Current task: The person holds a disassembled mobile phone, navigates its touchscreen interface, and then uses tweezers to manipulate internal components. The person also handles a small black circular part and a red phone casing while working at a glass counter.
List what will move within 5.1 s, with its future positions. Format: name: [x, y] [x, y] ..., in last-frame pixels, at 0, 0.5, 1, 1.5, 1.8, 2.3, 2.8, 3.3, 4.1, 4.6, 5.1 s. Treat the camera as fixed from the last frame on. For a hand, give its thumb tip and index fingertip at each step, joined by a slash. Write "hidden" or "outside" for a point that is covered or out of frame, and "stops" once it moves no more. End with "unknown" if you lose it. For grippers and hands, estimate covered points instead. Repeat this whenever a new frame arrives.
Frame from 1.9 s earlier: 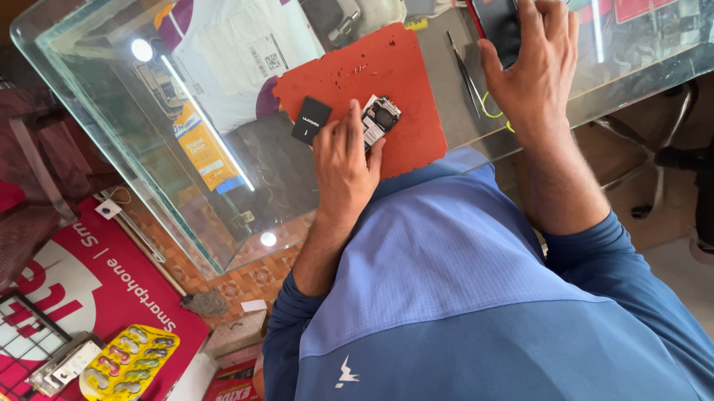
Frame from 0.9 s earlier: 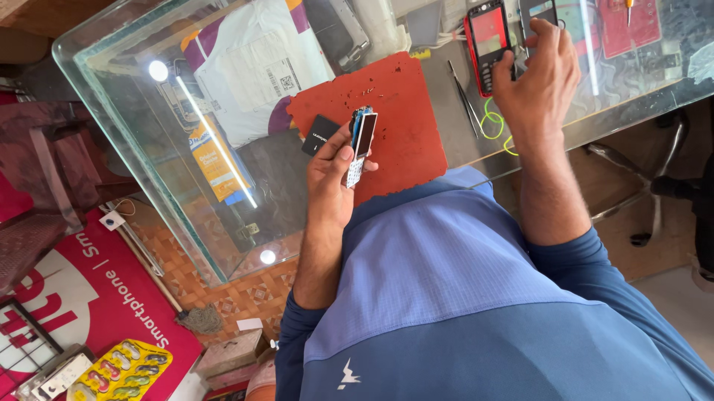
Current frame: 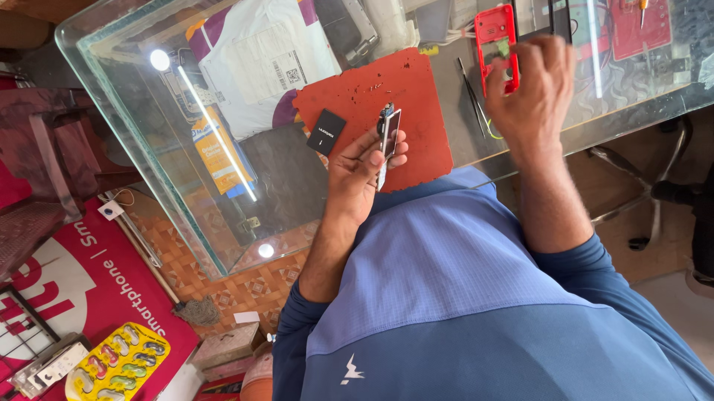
disassembled phone circuit board: [387, 145] [381, 136] [404, 132] [427, 162] [432, 169] [429, 166] [426, 158] [429, 154] [456, 125] [447, 121] [473, 163]
red phone casing: [498, 49] [464, 63] [409, 103] [409, 103] [409, 103] [409, 103] [409, 103] [409, 103] [409, 103] [411, 104] [409, 135]
black keypad front cover: [542, 25] [539, 40] stops
left hand: [380, 153]/[385, 124] [395, 147]/[354, 110] [418, 149]/[376, 105] [416, 158]/[408, 138] [424, 168]/[414, 144] [418, 156]/[410, 136] [410, 142]/[408, 129] [418, 143]/[417, 130] [391, 124]/[367, 94] [414, 114]/[387, 88] [395, 112]/[392, 103]
right hand: [502, 69]/[516, 52] [473, 88]/[478, 62] [418, 135]/[420, 110] [441, 152]/[434, 129] [450, 153]/[449, 146] [440, 144]/[438, 128] [457, 137]/[429, 124] [447, 139]/[438, 133] [479, 102]/[453, 98] [468, 101]/[439, 97] [513, 154]/[460, 141]

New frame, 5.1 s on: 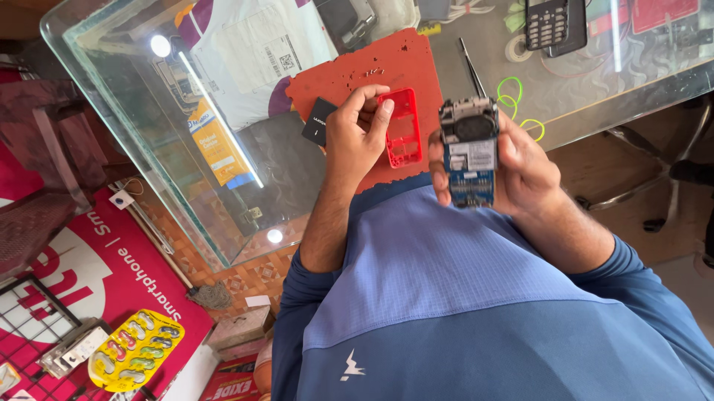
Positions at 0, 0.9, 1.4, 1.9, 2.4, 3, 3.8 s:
disassembled phone circuit board: [470, 154] [470, 176] [414, 133] [415, 129] [413, 141] [419, 162] [403, 155]
red phone casing: [400, 127] [393, 124] [383, 103] stops
metal tweezers: [472, 68] [472, 68] [472, 68] [472, 68] [472, 68] [472, 68] [546, 85]
left hand: [389, 101]/[386, 91] [386, 105]/[367, 82] [416, 134]/[418, 105] [421, 138]/[421, 106] [396, 159]/[416, 109] [394, 161]/[415, 118] [390, 150]/[385, 102]
right hand: [512, 143]/[456, 130] [509, 169]/[465, 144] [432, 134]/[438, 109] [429, 130]/[439, 124] [420, 164]/[419, 161] [494, 126]/[499, 120] [563, 86]/[573, 77]

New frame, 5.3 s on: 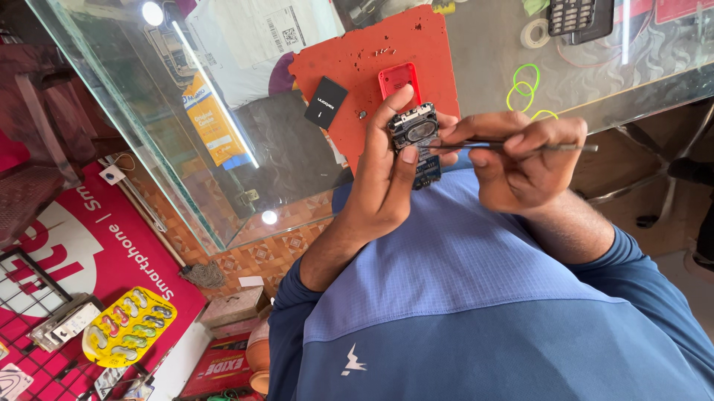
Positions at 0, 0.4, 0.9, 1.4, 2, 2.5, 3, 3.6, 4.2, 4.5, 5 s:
disassembled phone circuit board: [418, 145] [415, 161] [420, 156] [423, 150] [418, 187] [420, 186] [420, 185] [420, 183] [422, 183] [422, 184] [423, 169]
metal tweezers: [508, 146] [542, 111] [538, 171] [489, 193] [574, 162] [546, 186] [535, 178] [522, 198] [516, 202] [526, 199] [513, 179]
left hand: [414, 145]/[406, 94] [413, 147]/[398, 88] [416, 171]/[424, 120] [418, 170]/[425, 115] [412, 170]/[429, 112] [412, 171]/[426, 113] [415, 171]/[427, 117] [417, 170]/[426, 116] stops
right hand: [478, 149]/[519, 142] [505, 127]/[532, 93] [467, 164]/[498, 147] [439, 167]/[460, 161] [513, 156]/[529, 143] [495, 174]/[512, 165] [488, 166]/[507, 161] [477, 170]/[502, 174] [474, 170]/[498, 181] [480, 170]/[505, 176] [481, 162]/[501, 159]

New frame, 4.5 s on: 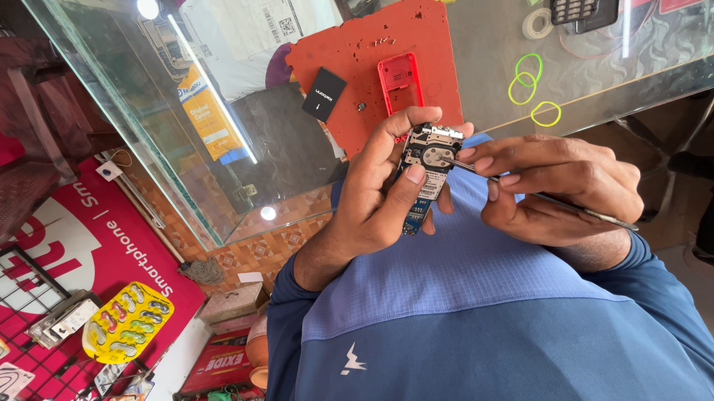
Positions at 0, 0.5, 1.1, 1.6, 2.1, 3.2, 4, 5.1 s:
disassembled phone circuit board: [426, 178] [427, 163] [433, 161] [421, 171] [421, 164] [433, 153] [428, 177] [431, 175]
metal tweezers: [537, 195] [524, 174] [550, 147] [526, 205] [496, 203] [550, 137] [543, 192] [556, 170]
left hand: [419, 165]/[432, 108] [425, 165]/[435, 109] [430, 159]/[442, 109] [414, 156]/[418, 101] [414, 155]/[412, 99] [429, 160]/[437, 110] [419, 160]/[437, 98] [426, 160]/[439, 101]
right hand: [487, 164]/[513, 171] [487, 156]/[509, 153] [494, 140]/[516, 122] [479, 189]/[509, 180] [462, 187]/[491, 183] [490, 141]/[549, 102] [488, 176]/[554, 180] [504, 153]/[565, 156]

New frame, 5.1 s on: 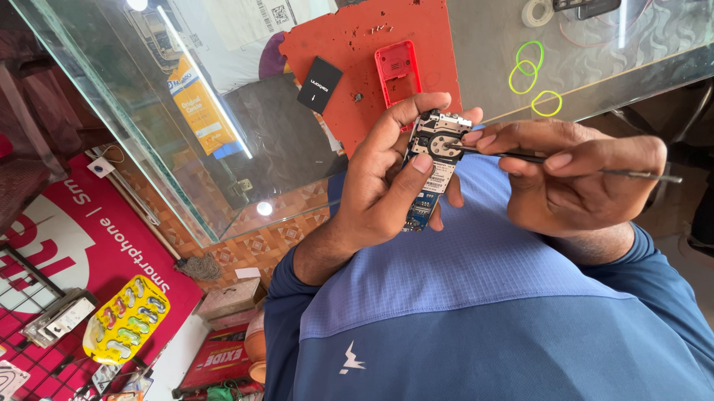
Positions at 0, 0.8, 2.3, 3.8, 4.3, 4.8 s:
disassembled phone circuit board: [433, 169] [402, 154] [432, 166] [448, 190] [455, 171] [452, 197]
metal tweezers: [563, 163] [576, 40] [593, 134] [590, 171] [539, 170] [627, 155]
left hand: [427, 154]/[439, 93] [398, 139]/[408, 87] [431, 163]/[443, 105] [450, 177]/[467, 117] [456, 178]/[479, 118] [454, 177]/[482, 125]
right hand: [509, 146]/[572, 148] [558, 46]/[578, 32] [527, 150]/[613, 113] [514, 166]/[569, 144] [491, 164]/[520, 142] [555, 155]/[581, 135]

